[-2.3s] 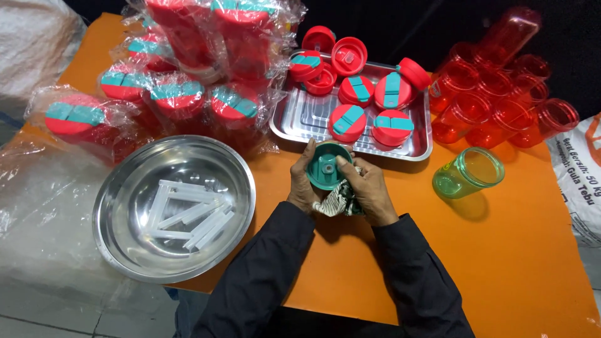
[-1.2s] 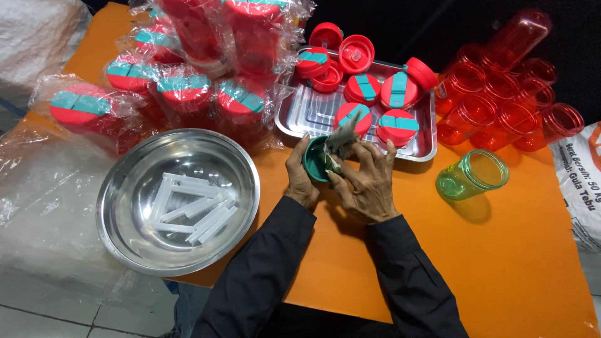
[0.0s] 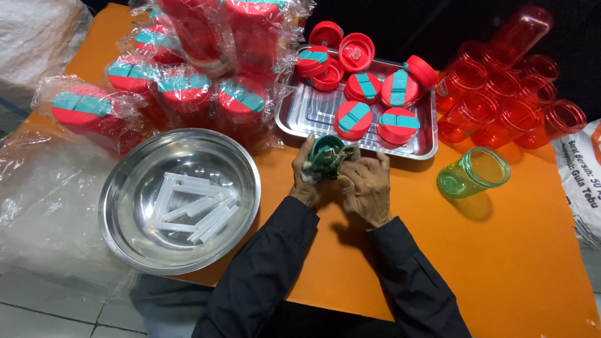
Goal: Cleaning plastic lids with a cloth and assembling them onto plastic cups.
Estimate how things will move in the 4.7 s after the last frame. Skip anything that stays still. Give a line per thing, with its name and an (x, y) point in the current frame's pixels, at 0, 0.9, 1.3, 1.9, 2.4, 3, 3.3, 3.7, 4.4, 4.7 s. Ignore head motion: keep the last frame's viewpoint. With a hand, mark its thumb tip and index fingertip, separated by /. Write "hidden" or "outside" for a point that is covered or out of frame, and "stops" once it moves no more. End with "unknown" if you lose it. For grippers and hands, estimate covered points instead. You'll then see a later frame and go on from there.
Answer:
green lid with yellow flap: (326, 155) (335, 167) (331, 167) (326, 163) (336, 169) (332, 169) (320, 155) (331, 161) (327, 163) (317, 157)
green and white patterned cloth: (333, 159) (356, 153) (348, 150) (337, 159) (356, 152) (346, 161) (320, 160) (325, 175) (338, 162) (339, 168)
left hand: (317, 138)/(332, 139) (325, 142)/(341, 151) (321, 142)/(337, 148) (312, 142)/(326, 144) (327, 139)/(342, 149) (322, 143)/(336, 150) (310, 132)/(328, 141) (325, 138)/(337, 149) (309, 141)/(326, 143) (295, 139)/(310, 140)
right hand: (336, 179)/(341, 174) (357, 160)/(361, 153) (341, 161)/(349, 163) (339, 170)/(347, 152) (368, 157)/(364, 149) (343, 162)/(349, 161) (315, 190)/(320, 180) (324, 171)/(327, 162) (348, 169)/(341, 161) (349, 165)/(347, 163)

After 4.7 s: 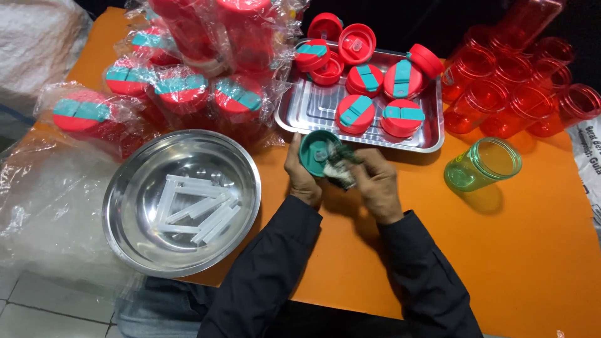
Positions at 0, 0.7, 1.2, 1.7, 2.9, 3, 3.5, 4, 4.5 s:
green lid with yellow flap: (319, 153) (338, 158) (344, 156) (343, 155) (341, 172) (339, 171) (323, 163) (325, 147) (350, 176)
green and white patterned cloth: (342, 163) (362, 144) (365, 136) (363, 138) (347, 137) (352, 136) (325, 152) (327, 164) (355, 147)
left hand: (296, 136)/(312, 136) (325, 135)/(348, 142) (334, 142)/(346, 141) (325, 139)/(335, 137) (335, 143)/(350, 142) (326, 137)/(342, 148) (322, 133)/(344, 132) (305, 133)/(324, 136) (342, 155)/(356, 157)
right hand: (352, 160)/(350, 158) (374, 150)/(366, 138) (372, 152)/(369, 137) (368, 160)/(367, 140) (360, 148)/(351, 139) (363, 150)/(354, 137) (327, 172)/(321, 150) (329, 182)/(327, 159) (371, 152)/(359, 138)

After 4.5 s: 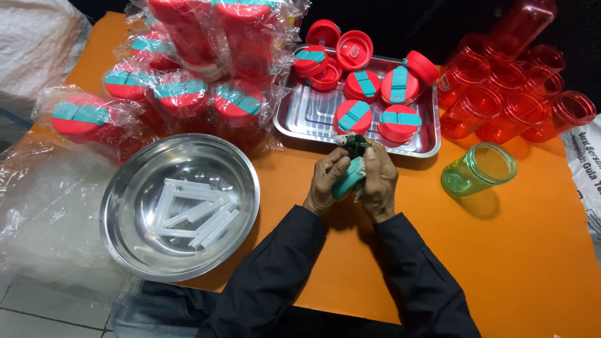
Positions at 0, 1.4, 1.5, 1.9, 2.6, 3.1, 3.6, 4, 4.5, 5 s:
green lid with yellow flap: (348, 177) (324, 148) (322, 160) (336, 166) (334, 160) (325, 160) (348, 177) (362, 182) (364, 191) (356, 198)
green and white patterned cloth: (354, 148) (329, 159) (326, 154) (356, 142) (340, 148) (349, 147) (358, 141) (401, 202) (459, 222) (464, 231)
left hand: (341, 155)/(354, 158) (316, 147)/(320, 144) (326, 162)/(316, 143) (316, 135)/(345, 150) (334, 139)/(352, 133) (310, 136)/(335, 143) (346, 154)/(359, 160) (382, 190)/(371, 167) (385, 211)/(372, 177) (347, 225)/(341, 192)
right hand: (370, 153)/(358, 139) (322, 188)/(333, 152) (320, 188)/(322, 154) (362, 160)/(358, 139) (335, 180)/(332, 146) (342, 172)/(351, 143) (363, 162)/(359, 143) (404, 200)/(407, 201) (471, 226)/(492, 225) (438, 235)/(441, 223)

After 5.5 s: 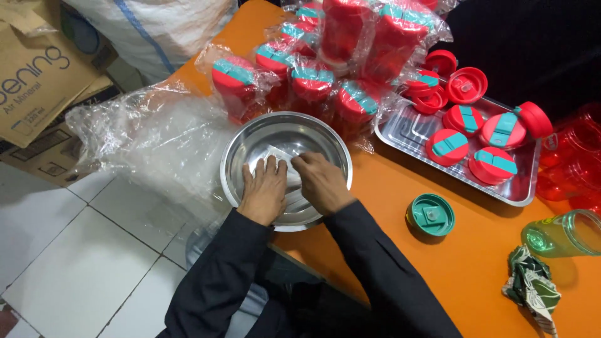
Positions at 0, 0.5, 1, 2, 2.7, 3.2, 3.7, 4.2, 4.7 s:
green lid with yellow flap: (431, 216) (431, 216) (431, 216) hidden (422, 195) (415, 192) stops
translucent plastic straw: hidden hidden hidden (408, 153) (455, 185) (453, 187) (444, 186) (436, 186) (434, 185)
left hand: (281, 198)/(282, 163) (282, 202)/(279, 172) (278, 195)/(279, 169) (339, 181)/(340, 156) (422, 212)/(429, 182) (416, 198)/(422, 188) (419, 199)/(425, 187) (416, 199)/(421, 191) (421, 196)/(421, 192)
right hand: (305, 171)/(293, 163) (291, 165)/(288, 158) (291, 163)/(293, 156) (403, 149)/(405, 149) (452, 182)/(452, 176) (446, 185)/(449, 175) (439, 186)/(442, 174) (432, 186)/(432, 179) (428, 187)/(432, 184)

